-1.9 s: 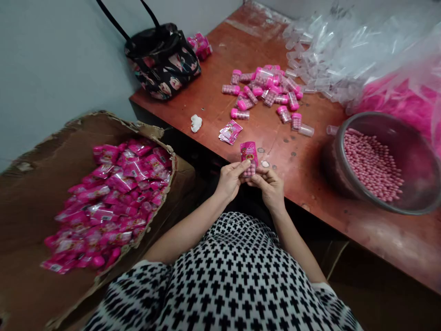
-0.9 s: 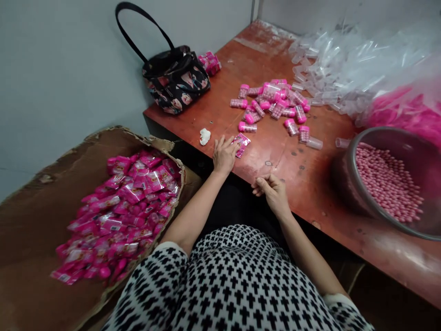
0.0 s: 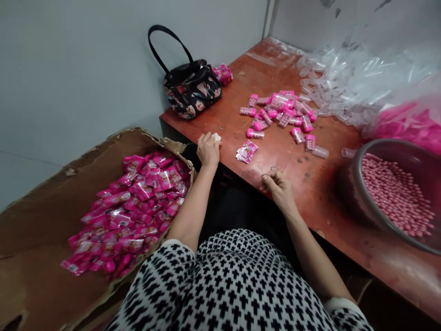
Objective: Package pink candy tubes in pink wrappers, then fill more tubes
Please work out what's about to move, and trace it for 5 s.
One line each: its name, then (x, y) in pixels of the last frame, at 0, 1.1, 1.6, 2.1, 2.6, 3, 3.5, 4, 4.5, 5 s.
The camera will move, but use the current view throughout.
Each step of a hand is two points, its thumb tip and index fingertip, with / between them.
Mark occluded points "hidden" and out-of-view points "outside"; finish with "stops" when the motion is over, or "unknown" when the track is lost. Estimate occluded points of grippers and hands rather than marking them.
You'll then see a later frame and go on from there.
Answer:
pink-capped candy tube: (310, 143) (310, 143) (310, 143) (310, 143) (309, 138) (277, 162) (262, 170) (265, 169) (266, 168) (267, 166)
pink printed wrapper: hidden (246, 148) (245, 147) (239, 152) (244, 154) (243, 150) (251, 157) (262, 151) (267, 151) (266, 153)
left hand: (223, 140)/(220, 136) (245, 153)/(246, 156) (247, 154)/(243, 157) (239, 154)/(237, 156) (242, 156)/(243, 158) (243, 151)/(244, 155) (256, 151)/(254, 161) (266, 156)/(262, 162) (274, 161)/(267, 168) (273, 164)/(270, 168)
right hand: (264, 176)/(265, 180) (248, 149)/(254, 140) (246, 146)/(250, 141) (258, 146)/(260, 140) (308, 141)/(315, 144) (278, 165)/(279, 166) (261, 173)/(264, 174) (263, 174)/(266, 173) (268, 173)/(267, 173) (273, 173)/(273, 170)

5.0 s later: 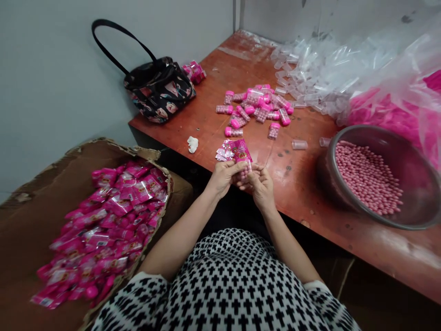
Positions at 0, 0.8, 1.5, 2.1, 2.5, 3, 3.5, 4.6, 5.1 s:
pink-capped candy tube: (274, 131) (274, 131) (274, 131) (273, 128) (254, 163) (245, 173) (248, 172) (245, 171) (164, 168)
pink printed wrapper: hidden hidden (234, 150) (231, 169) (230, 163) (239, 160) (244, 155) (240, 162) (153, 166)
left hand: (249, 163)/(247, 167) (221, 157)/(214, 148) (235, 158)/(231, 149) (230, 160)/(227, 166) (227, 154)/(227, 159) (239, 156)/(238, 161) (249, 162)/(246, 169) (249, 172)/(247, 176) (168, 175)/(184, 170)
right hand: (250, 173)/(252, 169) (245, 168)/(247, 172) (240, 151)/(245, 144) (269, 130)/(279, 129) (254, 165)/(253, 171) (245, 177)/(244, 181) (247, 176)/(246, 180) (247, 178)/(252, 175) (224, 178)/(233, 176)

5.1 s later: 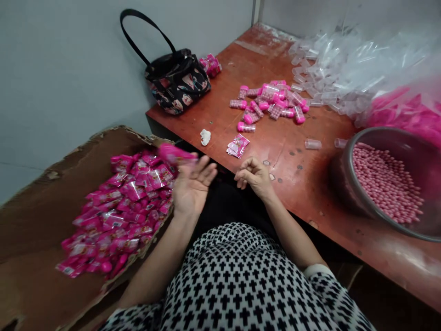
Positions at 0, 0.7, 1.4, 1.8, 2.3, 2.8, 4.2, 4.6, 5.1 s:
pink-capped candy tube: (246, 127) (246, 127) (244, 126) (252, 131) (247, 164) (253, 164) hidden hidden hidden
pink printed wrapper: hidden (241, 143) (241, 159) (226, 152) (234, 151) (246, 148) hidden hidden hidden
pink printed wrapper: hidden hidden hidden hidden hidden hidden hidden (240, 143) (246, 151)
left hand: (184, 163)/(198, 159) (239, 147)/(242, 143) (243, 160)/(240, 164) (226, 150)/(226, 154) (234, 146)/(236, 151) (251, 149)/(248, 152) (185, 151)/(195, 141) (238, 146)/(240, 143) (244, 153)/(246, 155)
right hand: (237, 170)/(244, 169) (252, 157)/(254, 162) (248, 128)/(246, 130) (252, 134)/(258, 131) (247, 169)/(252, 171) (253, 167)/(256, 169) (251, 162)/(252, 166) (251, 159)/(252, 165) (247, 150)/(252, 142)

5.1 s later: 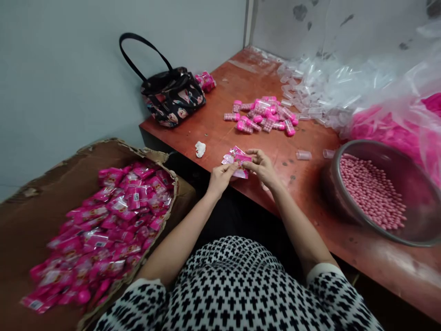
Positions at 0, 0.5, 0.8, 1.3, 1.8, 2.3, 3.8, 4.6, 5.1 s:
pink-capped candy tube: (245, 127) (244, 126) (247, 126) (235, 177) (244, 178) (241, 176) hidden hidden hidden
pink printed wrapper: (241, 164) (227, 171) (216, 159) (218, 165) (234, 162) (236, 161) hidden hidden hidden
pink-capped candy tube: hidden hidden hidden (253, 128) (253, 128) (253, 128) (253, 128) (253, 128) (252, 138)
pink printed wrapper: hidden hidden hidden hidden hidden hidden (234, 155) (235, 165) (218, 162)
left hand: (240, 166)/(241, 167) (230, 164)/(226, 171) (217, 156)/(218, 161) (218, 162)/(219, 167) (240, 164)/(238, 167) (243, 168)/(241, 175) (233, 159)/(234, 155) (239, 167)/(237, 171) (220, 158)/(220, 163)
right hand: (242, 163)/(247, 154) (243, 127)/(243, 125) (249, 129)/(249, 130) (238, 179)/(238, 179) (248, 178)/(247, 178) (247, 178)/(244, 179) (246, 166)/(247, 168) (250, 135)/(250, 136) (250, 144)/(253, 150)

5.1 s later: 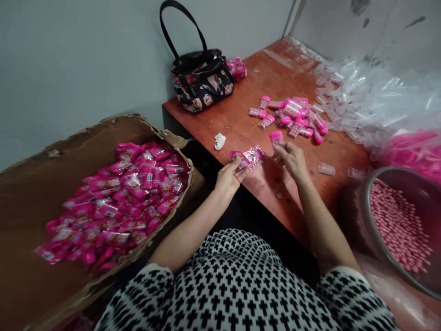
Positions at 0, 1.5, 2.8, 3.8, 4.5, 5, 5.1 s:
pink-capped candy tube: (278, 142) (262, 177) (256, 182) (250, 183) hidden hidden hidden
pink printed wrapper: (238, 160) (262, 161) (252, 168) (246, 169) hidden hidden hidden
left hand: (241, 156)/(240, 161) (268, 170)/(264, 176) (261, 177)/(258, 183) (253, 179)/(252, 183) (235, 163)/(233, 152) (253, 161)/(256, 157) (256, 164)/(258, 159)
right hand: (275, 148)/(276, 153) (261, 183)/(260, 185) (255, 190)/(255, 194) (257, 194)/(252, 190) (258, 181)/(255, 188) (263, 164)/(266, 160) (263, 159)/(268, 153)

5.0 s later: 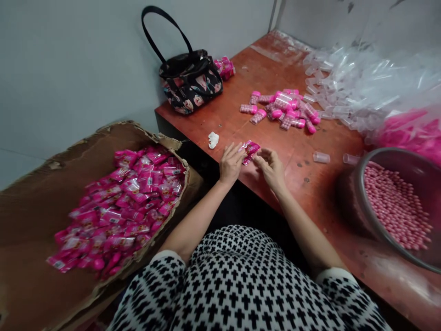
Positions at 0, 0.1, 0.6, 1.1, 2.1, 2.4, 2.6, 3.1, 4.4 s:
pink-capped candy tube: (286, 121) (286, 121) (286, 121) (291, 129) (253, 172) (254, 171) (254, 171) (254, 169) (254, 176)
pink printed wrapper: (251, 151) (254, 151) (249, 166) (237, 158) (246, 154) (248, 153) (248, 153) (251, 153) (250, 161)
left hand: (247, 156)/(250, 152) (250, 158)/(252, 153) (253, 166)/(249, 169) (238, 154)/(235, 159) (252, 159)/(250, 161) (256, 160)/(253, 166) (258, 161)/(253, 167) (260, 162)/(257, 167) (257, 173)/(255, 179)
right hand: (256, 157)/(259, 153) (255, 152)/(261, 146) (268, 136)/(268, 140) (281, 127)/(283, 131) (253, 177)/(257, 176) (255, 176)/(258, 175) (255, 175)/(258, 175) (256, 177)/(259, 174) (257, 178)/(257, 179)

